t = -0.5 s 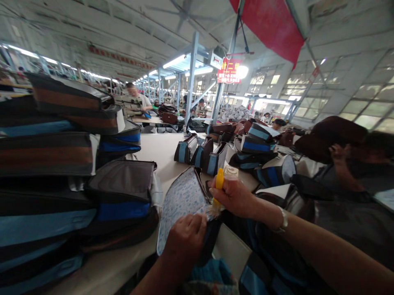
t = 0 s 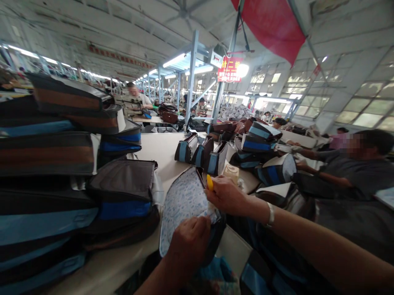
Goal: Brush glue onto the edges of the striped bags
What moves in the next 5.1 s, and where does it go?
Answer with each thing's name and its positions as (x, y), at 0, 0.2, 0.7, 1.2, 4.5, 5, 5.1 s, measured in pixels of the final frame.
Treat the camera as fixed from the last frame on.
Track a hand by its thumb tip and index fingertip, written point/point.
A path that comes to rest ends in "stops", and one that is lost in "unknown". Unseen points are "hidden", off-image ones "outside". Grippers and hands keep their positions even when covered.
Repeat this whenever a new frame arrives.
yellow glue brush: (211, 190) (212, 191) (209, 199) hidden hidden hidden (274, 190)
black bag with light blue stripe: (190, 213) (189, 212) (180, 221) (176, 224) (173, 144) stops
black bag with brown and light blue stripes: (48, 156) (48, 156) (48, 156) (48, 156) (29, 158) (169, 141) (187, 161)
left hand: (206, 229)/(210, 227) (203, 226)/(208, 223) (167, 197)/(167, 191) (166, 208)/(173, 202) outside (169, 159)/(173, 159) (180, 174)/(183, 176)

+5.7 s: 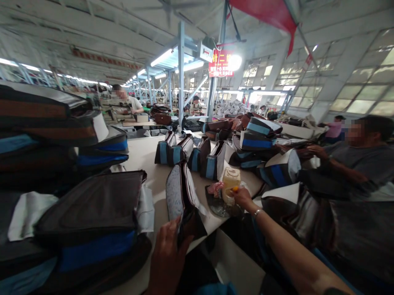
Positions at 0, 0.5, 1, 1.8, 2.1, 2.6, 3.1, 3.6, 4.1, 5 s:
yellow glue brush: (234, 191) (241, 191) (258, 170) (235, 196) (256, 181) (229, 197) (258, 195) (200, 230) (223, 199) (266, 181)
black bag with brown and light blue stripes: (185, 205) (185, 212) (190, 224) (193, 234) (192, 233) (192, 240) (189, 264) (179, 267) (196, 270) (203, 235)
left hand: (188, 235)/(180, 219) (185, 221)/(189, 214) (197, 221)/(203, 219) (199, 228)/(204, 229) (202, 233)/(207, 221) (206, 242)/(215, 229) (182, 227)/(186, 228) (176, 240)/(169, 232) (174, 231)/(166, 242) (178, 184)/(173, 186)
right hand: (229, 188)/(231, 188) (237, 192)/(237, 195) (249, 169)/(245, 172) (232, 194)/(232, 201) (241, 185)/(241, 194) (224, 202)/(228, 208) (252, 184)/(251, 191) (201, 216)/(200, 224) (215, 198)/(213, 198) (266, 176)/(265, 179)

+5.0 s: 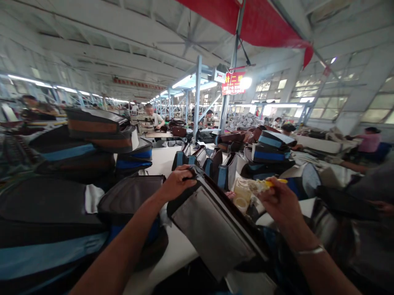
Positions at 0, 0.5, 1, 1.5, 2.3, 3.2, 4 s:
yellow glue brush: (268, 185) (232, 204) (246, 199) (227, 195) (229, 188) (239, 188) (205, 215)
black bag with brown and light blue stripes: (214, 225) (198, 219) (199, 224) (196, 234) (194, 229) (195, 229) (185, 234)
left hand: (195, 183)/(191, 185) (212, 256)/(203, 229) (200, 233)/(206, 233) (195, 232)/(202, 234) (202, 238)/(206, 232) (195, 229)/(198, 226) (175, 227)/(177, 220)
right hand: (268, 181)/(268, 184) (236, 200)/(235, 198) (245, 193)/(248, 199) (219, 194)/(220, 202) (220, 188)/(220, 196) (229, 189)/(233, 195) (208, 201)/(207, 211)

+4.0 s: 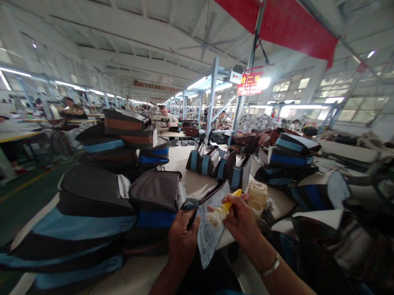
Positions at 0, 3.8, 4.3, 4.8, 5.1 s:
yellow glue brush: (226, 207) (321, 203) (278, 185) (261, 196) (262, 208)
black bag with brown and light blue stripes: (206, 223) (243, 153) stops
dark bag with royal blue and light blue stripes: (157, 198) (196, 195) (207, 205) (215, 213) (211, 209)
left hand: (197, 216)/(198, 209) (209, 197)/(206, 198) unknown
right hand: (229, 194)/(228, 204) (324, 194)/(315, 198) (272, 183)/(272, 187) (256, 195)/(259, 197) (260, 205)/(258, 206)

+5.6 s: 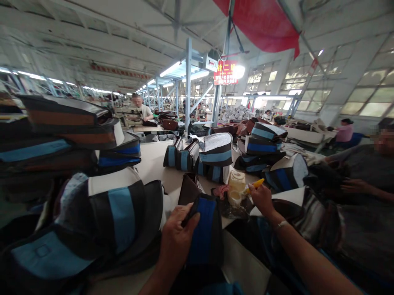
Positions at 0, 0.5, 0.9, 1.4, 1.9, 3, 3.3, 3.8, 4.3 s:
yellow glue brush: (254, 186) (232, 181) (245, 184) (238, 179) (234, 182) (223, 198) (223, 186) (212, 188) (257, 193)
dark bag with royal blue and light blue stripes: (200, 221) (207, 224) (206, 223) (204, 226) (204, 228) (190, 252) (195, 248) (196, 243) (204, 217)
left hand: (197, 214)/(197, 207) (210, 217)/(213, 212) (209, 218)/(211, 215) (211, 229)/(219, 219) (207, 224)/(212, 216) (185, 221)/(181, 226) (189, 220)/(186, 225) (187, 209)/(187, 215) (197, 180)/(193, 177)
right hand: (247, 180)/(249, 187) (226, 182)/(229, 188) (237, 184)/(239, 191) (229, 185)/(235, 191) (227, 181)/(231, 184) (221, 189)/(220, 194) (213, 185)/(210, 189) (211, 186)/(208, 189) (258, 186)/(260, 194)

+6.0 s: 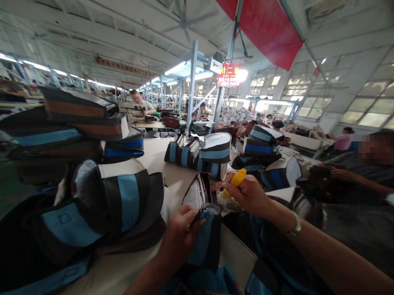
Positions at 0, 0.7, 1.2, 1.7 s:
yellow glue brush: (233, 184) (213, 186) (225, 195) (197, 197)
dark bag with royal blue and light blue stripes: (201, 221) (202, 218) (190, 213) (181, 217)
left hand: (202, 218)/(203, 222) (213, 224)/(217, 225) (182, 201)/(177, 198) (174, 215)/(173, 203)
right hand: (225, 184)/(228, 189) (211, 191)/(220, 196) (226, 181)/(226, 190) (203, 184)/(202, 193)

